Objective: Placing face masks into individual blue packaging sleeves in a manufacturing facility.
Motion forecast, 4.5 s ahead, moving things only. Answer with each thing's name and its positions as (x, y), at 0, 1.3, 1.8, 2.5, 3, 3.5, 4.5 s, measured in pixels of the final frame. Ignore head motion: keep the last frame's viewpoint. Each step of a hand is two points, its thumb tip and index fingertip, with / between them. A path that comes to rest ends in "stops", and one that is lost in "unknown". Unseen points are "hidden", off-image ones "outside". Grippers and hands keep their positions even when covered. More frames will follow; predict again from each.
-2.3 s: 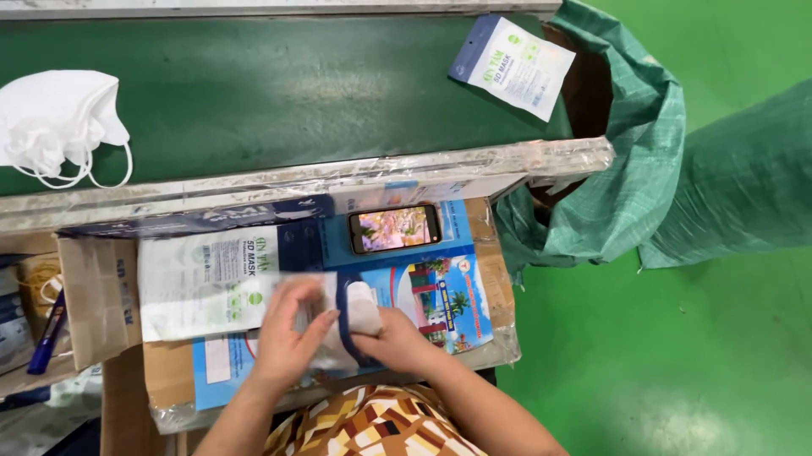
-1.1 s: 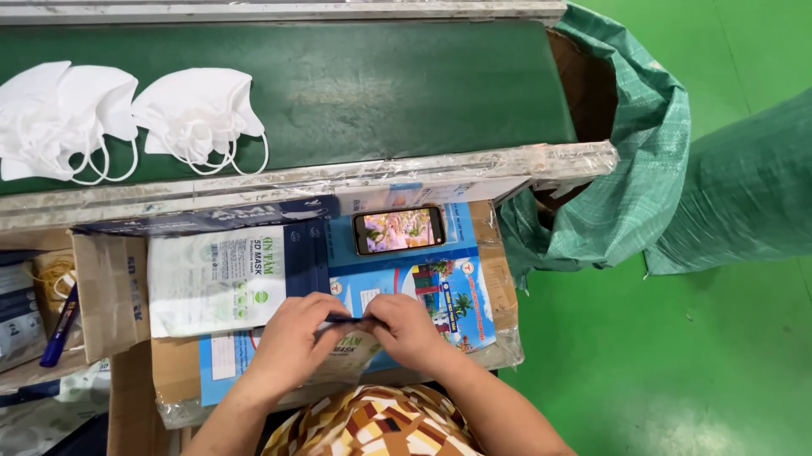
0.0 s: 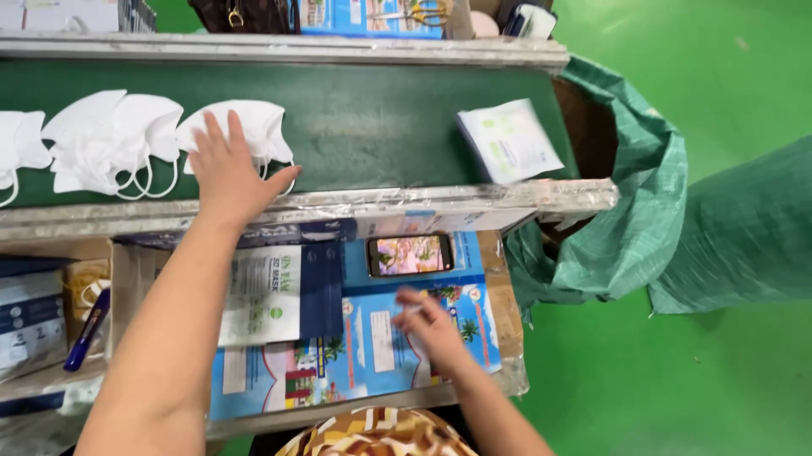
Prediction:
white face mask bunch: (237, 134) (380, 338) (433, 410) (347, 350) (370, 321) hidden hidden
blue and white packaging sleeve: (260, 294) (260, 294) (260, 294) (307, 280) (309, 325) (326, 357) (362, 359)
left hand: (286, 167)/(231, 113) (368, 342)/(377, 302) (310, 300)/(306, 279) (324, 321)/(324, 321) (348, 336)/(342, 328) (349, 330)/(346, 326) (344, 354)/(347, 338)
right hand: (407, 314)/(403, 294) (374, 362)/(379, 324) (418, 356)/(408, 337) (368, 352)/(367, 332) (362, 360)/(354, 345) (360, 378)/(356, 370) (366, 352)/(368, 346)

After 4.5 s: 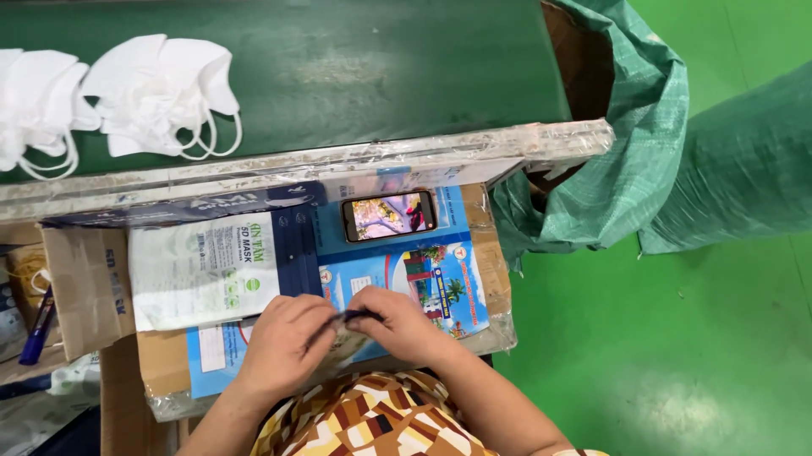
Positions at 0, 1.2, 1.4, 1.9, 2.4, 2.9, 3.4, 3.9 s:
white face mask bunch: (162, 94) (223, 115) (342, 257) (366, 313) (374, 291) (370, 302) (398, 284) (325, 312)
blue and white packaging sleeve: (340, 342) (481, 71) stops
blue and white packaging sleeve: (223, 270) (223, 270) (223, 270) (223, 270) (223, 270) (223, 270) (223, 270) (304, 271)
left hand: (330, 329)/(331, 313) (217, 141)/(210, 104) (307, 273)/(318, 247) (341, 320)/(361, 273) (352, 320)/(360, 264) (353, 320)/(361, 281) (291, 269)/(281, 247) (313, 300)/(301, 300)
right hand: (354, 325)/(356, 318) (393, 292)/(389, 277) (397, 281)/(396, 237) (371, 320)/(380, 272) (371, 318)/(380, 278) (372, 321)/(364, 290) (408, 297)/(404, 276) (344, 319)/(342, 299)

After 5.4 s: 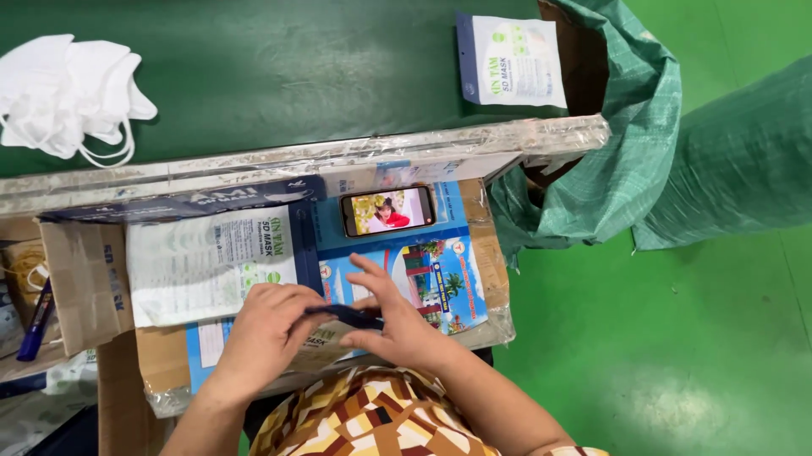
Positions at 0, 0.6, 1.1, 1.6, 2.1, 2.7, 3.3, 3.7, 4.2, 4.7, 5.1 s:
white face mask bunch: (74, 95) (74, 95) (74, 95) (189, 47) (347, 284) (373, 287) (493, 339) (356, 301) (350, 284) (327, 308) hidden
blue and white packaging sleeve: (324, 337) (175, 382) (347, 170) (504, 32) stops
blue and white packaging sleeve: (221, 266) (221, 266) (221, 266) (221, 266) (221, 266) (221, 266) (221, 266) (221, 266) (275, 288) (305, 336) (316, 324)
left hand: (323, 322)/(324, 305) (272, 344)/(265, 334) (200, 235)/(155, 193) (204, 96)/(192, 66) (326, 312)/(308, 263) (351, 303)/(361, 257) (310, 266)/(299, 237) (300, 248)/(288, 247) (326, 307)/(316, 306) (299, 290)/(294, 289) (302, 295)/(298, 288)
right hand: (349, 335)/(346, 293) (307, 343)/(313, 330) (412, 242)/(395, 245) (365, 299)/(363, 293) (370, 294)/(370, 265) (370, 311)/(371, 279) (417, 285)/(406, 283) (379, 322)/(370, 300) (340, 294)/(344, 278) (344, 326)/(333, 309) (345, 321)/(340, 301)

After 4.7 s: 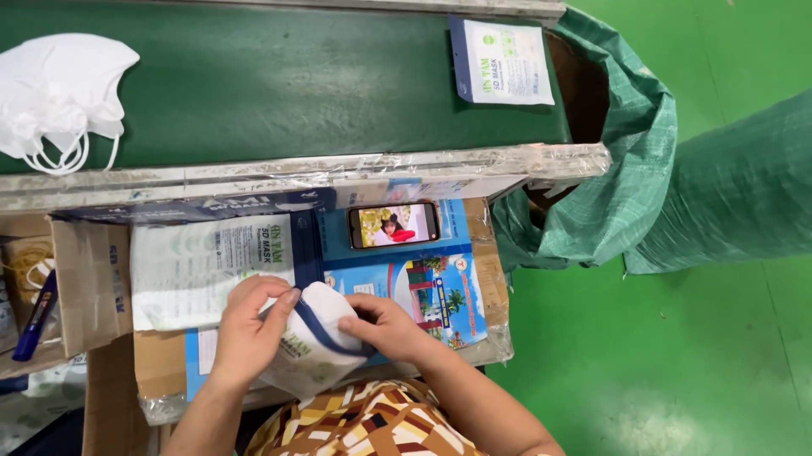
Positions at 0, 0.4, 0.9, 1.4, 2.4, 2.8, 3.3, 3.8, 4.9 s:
white face mask bunch: (61, 98) (61, 98) (61, 98) (61, 98) (357, 291) (359, 299) (363, 301) (374, 303) (367, 279)
blue and white packaging sleeve: (304, 342) (317, 330) (325, 342) (440, 158) (521, 59) stops
blue and white packaging sleeve: (223, 267) (223, 267) (223, 267) (223, 267) (223, 267) (223, 267) (223, 267) (223, 267) (297, 274)
left hand: (300, 297)/(294, 296) (301, 302)/(298, 295) (318, 329)/(314, 314) (224, 195)/(168, 154) (332, 309)/(303, 236) (346, 311)/(348, 277) (340, 326)/(358, 272) (350, 318)/(363, 277) (320, 313)/(309, 312)
right hand: (341, 335)/(331, 318) (343, 329)/(338, 310) (340, 329)/(348, 322) (426, 250)/(416, 248) (380, 300)/(382, 273) (367, 329)/(366, 284) (360, 333)/(382, 268) (374, 317)/(367, 300) (351, 290)/(354, 277)

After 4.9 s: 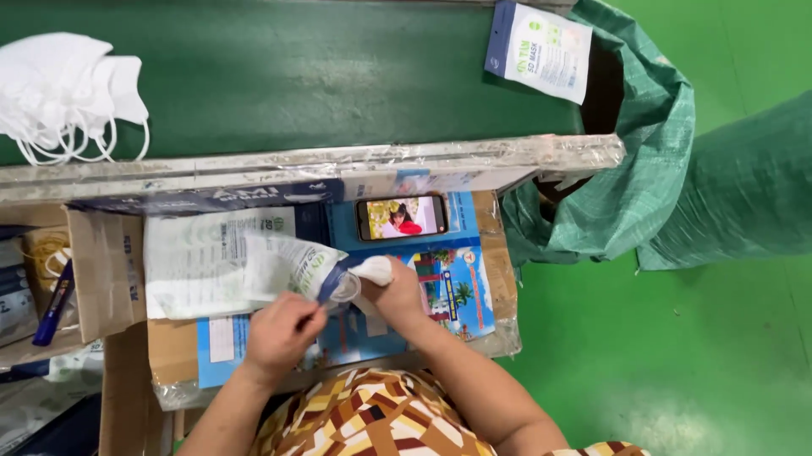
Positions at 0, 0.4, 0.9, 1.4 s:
white face mask bunch: (370, 272) (335, 303) hidden hidden
blue and white packaging sleeve: (299, 269) (297, 314) (308, 319) (327, 341)
left hand: (323, 307)/(312, 305) (307, 291)/(298, 273) (301, 288)/(299, 290) (323, 325)/(323, 312)
right hand: (354, 284)/(357, 270) (335, 335)/(325, 322) (338, 340)/(330, 316) (337, 321)/(331, 313)

